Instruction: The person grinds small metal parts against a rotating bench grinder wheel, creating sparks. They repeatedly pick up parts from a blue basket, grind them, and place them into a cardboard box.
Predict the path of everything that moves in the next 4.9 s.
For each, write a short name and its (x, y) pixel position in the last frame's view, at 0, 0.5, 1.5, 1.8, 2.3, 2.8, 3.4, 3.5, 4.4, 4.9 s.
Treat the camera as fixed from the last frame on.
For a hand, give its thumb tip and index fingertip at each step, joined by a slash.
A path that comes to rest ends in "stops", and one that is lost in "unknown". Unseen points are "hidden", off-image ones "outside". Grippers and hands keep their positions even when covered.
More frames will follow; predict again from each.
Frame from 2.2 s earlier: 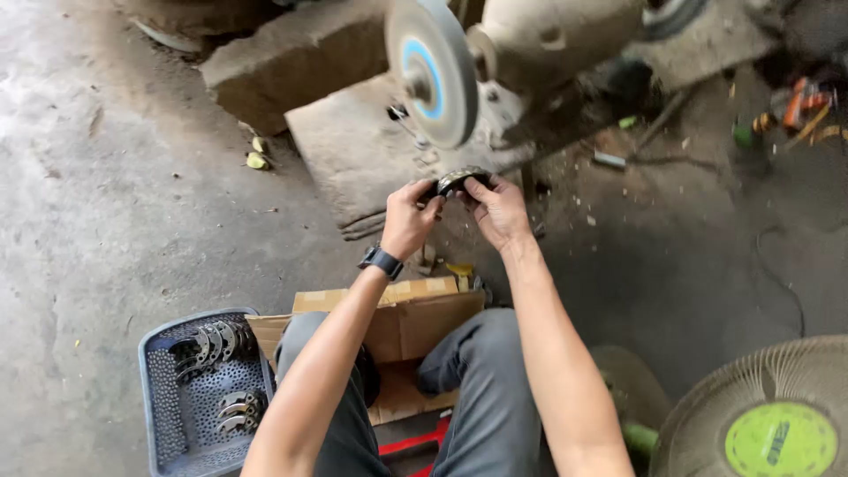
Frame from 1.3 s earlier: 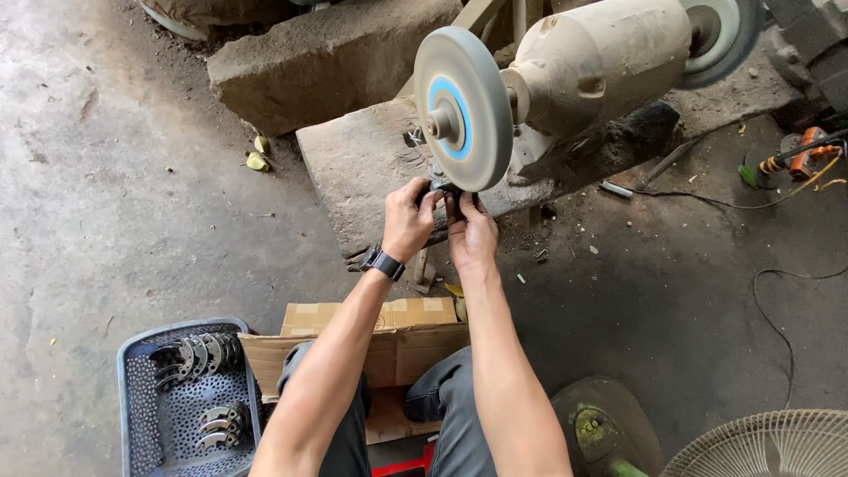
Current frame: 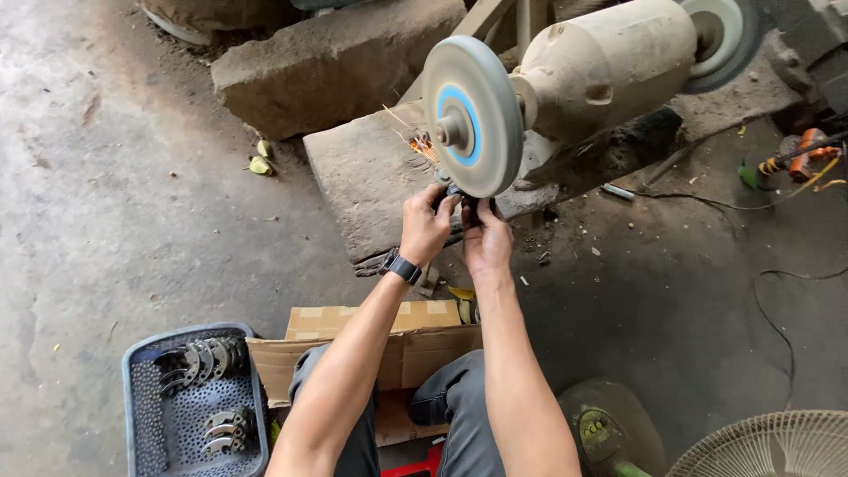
curved metal brake shoe: (456, 192) (444, 194) (436, 194) (452, 199) (445, 194) (452, 195) (440, 198) (443, 199) (440, 189) (442, 187)
left hand: (452, 196)/(449, 190) (440, 204)/(435, 198) (420, 208)/(417, 194) (449, 209)/(445, 205) (439, 206)/(440, 198) (451, 203)/(447, 196) (428, 215)/(426, 204) (434, 216)/(432, 208) (431, 204)/(429, 196) (431, 201)/(428, 190)
right hand: (483, 197)/(483, 187) (469, 196)/(468, 186) (454, 198)/(449, 190) (479, 194)/(476, 186) (467, 191)/(464, 184) (479, 194)/(478, 185) (458, 200)/(453, 194) (463, 199)/(460, 191) stops

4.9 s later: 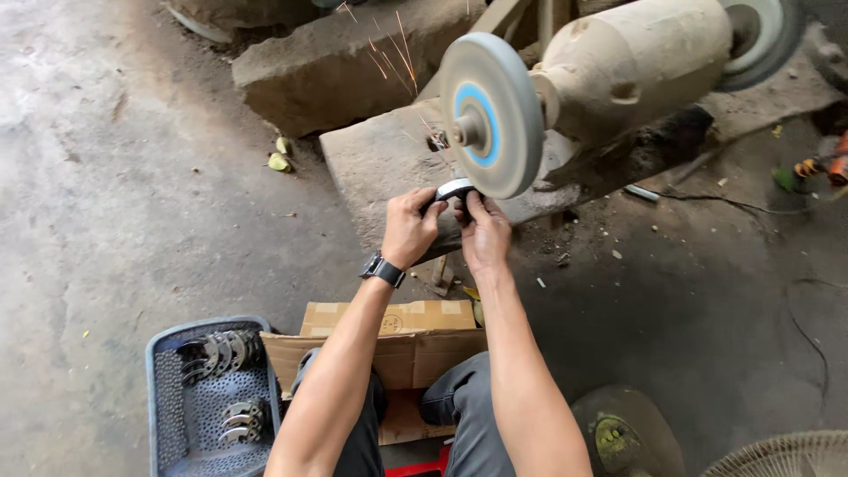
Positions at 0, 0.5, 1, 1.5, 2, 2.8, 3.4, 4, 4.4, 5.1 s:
left hand: (441, 203)/(439, 192) (441, 210)/(441, 201) (434, 207)/(430, 199) (435, 207)/(433, 199) (433, 214)/(433, 203) (439, 208)/(436, 197) (423, 209)/(420, 199) (451, 213)/(448, 204) (458, 212)/(455, 207) (438, 210)/(436, 198)
right hand: (476, 194)/(473, 186) (472, 195)/(469, 188) (464, 193)/(461, 189) (466, 194)/(465, 187) (464, 202)/(461, 195) (469, 198)/(466, 190) (459, 197)/(452, 194) (484, 204)/(482, 195) (487, 197)/(484, 189) (474, 197)/(469, 191)

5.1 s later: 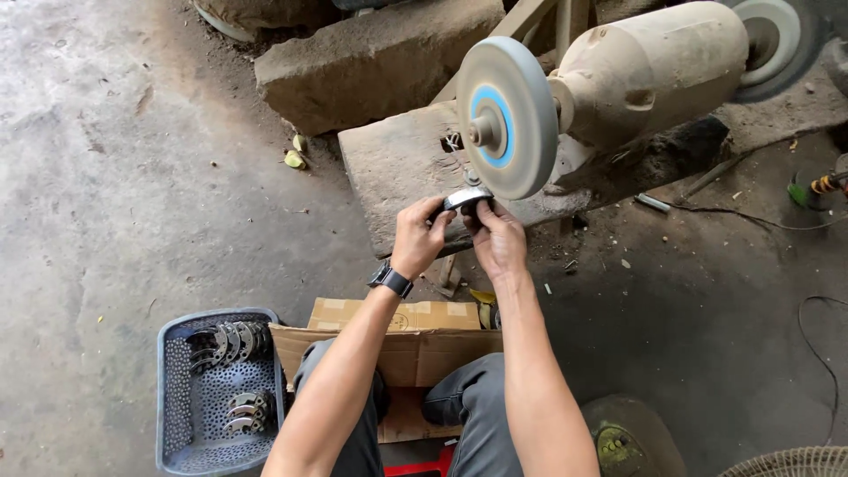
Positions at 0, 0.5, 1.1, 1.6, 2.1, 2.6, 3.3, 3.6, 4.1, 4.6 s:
curved metal brake shoe: (465, 197) (483, 201) (471, 200) (483, 204) (482, 203) (460, 202) (460, 198) (460, 190) (454, 191) (453, 193)
left hand: (449, 212)/(448, 200) (481, 211)/(477, 204) (463, 213)/(459, 203) (478, 216)/(474, 206) (480, 213)/(476, 205) (442, 217)/(441, 203) (453, 209)/(451, 196) (439, 207)/(442, 197) stops
right hand: (485, 200)/(480, 194) (515, 202)/(510, 192) (499, 204)/(493, 194) (511, 201)/(509, 191) (512, 200)/(509, 190) (473, 207)/(469, 198) (484, 201)/(482, 192) (475, 194)/(471, 188) stops

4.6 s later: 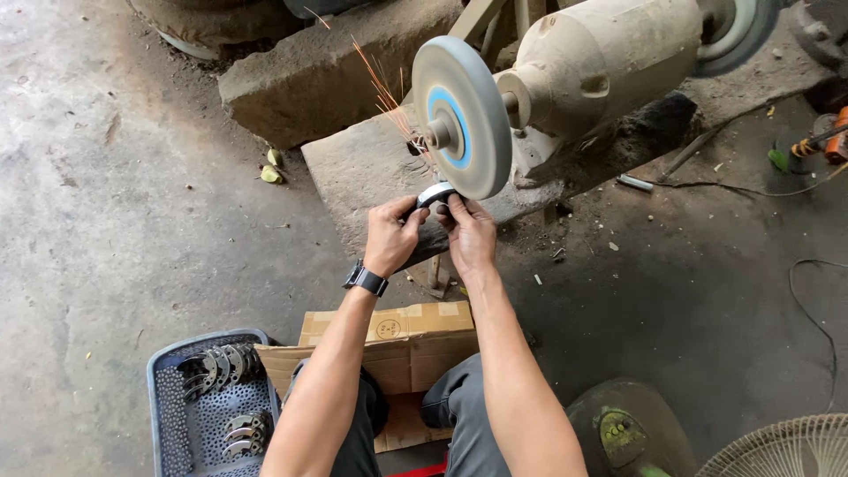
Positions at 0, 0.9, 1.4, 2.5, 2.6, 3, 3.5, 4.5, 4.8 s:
curved metal brake shoe: (435, 193) (438, 196) (472, 202) (449, 200) (456, 200) (463, 198) (453, 196) (191, 328) (202, 349)
left hand: (422, 210)/(421, 197) (416, 214)/(416, 199) (460, 201)/(460, 208) (431, 217)/(428, 203) (434, 212)/(434, 196) (447, 206)/(449, 192) (431, 210)/(433, 195) (208, 363)/(193, 344) (218, 367)/(208, 356)
right hand: (453, 197)/(450, 192) (453, 204)/(449, 196) (491, 208)/(484, 203) (469, 205)/(463, 196) (477, 206)/(472, 196) (485, 205)/(481, 197) (473, 200)/(471, 190) (208, 308)/(205, 308) (188, 326)/(188, 323)

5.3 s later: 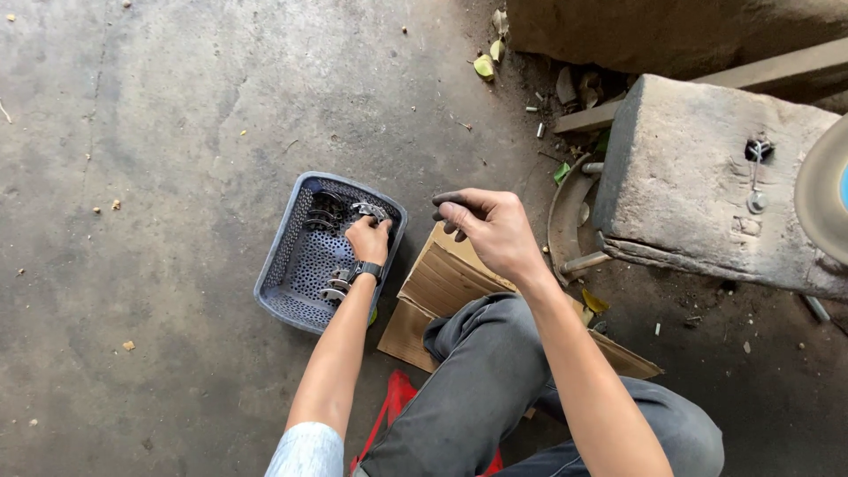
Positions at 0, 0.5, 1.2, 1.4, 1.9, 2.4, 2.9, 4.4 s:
curved metal brake shoe: (370, 212) hidden hidden hidden hidden hidden hidden (374, 235)
dark curved brake shoe: hidden hidden hidden hidden (686, 373) (704, 369) (614, 376) hidden
curved metal brake shoe: hidden hidden hidden hidden hidden hidden (584, 369) (649, 214)
left hand: (389, 221)/(378, 220) (472, 222)/(465, 212) (718, 417)/(705, 394) (701, 398)/(689, 373) (705, 390)/(701, 365) (722, 366)/(763, 333) (698, 377)/(732, 343) (696, 233)/(700, 217)
right hand: (444, 208)/(437, 205) (545, 237)/(541, 236) (615, 378)/(620, 378) (570, 391)/(578, 383) (695, 384)/(680, 375) (698, 370)/(692, 369) (588, 379)/(598, 381) (713, 247)/(706, 233)

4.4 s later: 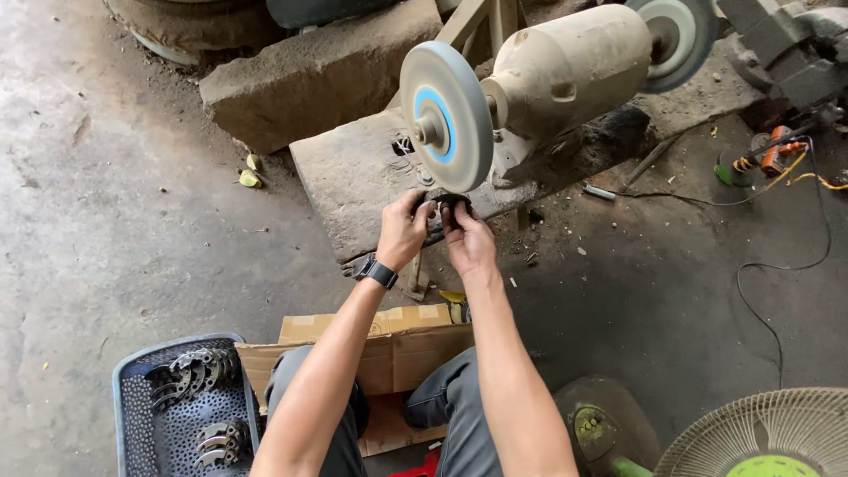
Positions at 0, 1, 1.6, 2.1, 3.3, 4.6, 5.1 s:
left hand: (430, 205)/(428, 194) (429, 200)/(427, 193) (431, 201)/(428, 197) (440, 200)/(436, 193) (411, 210)/(406, 197) (444, 205)/(436, 199) (441, 206)/(434, 203)

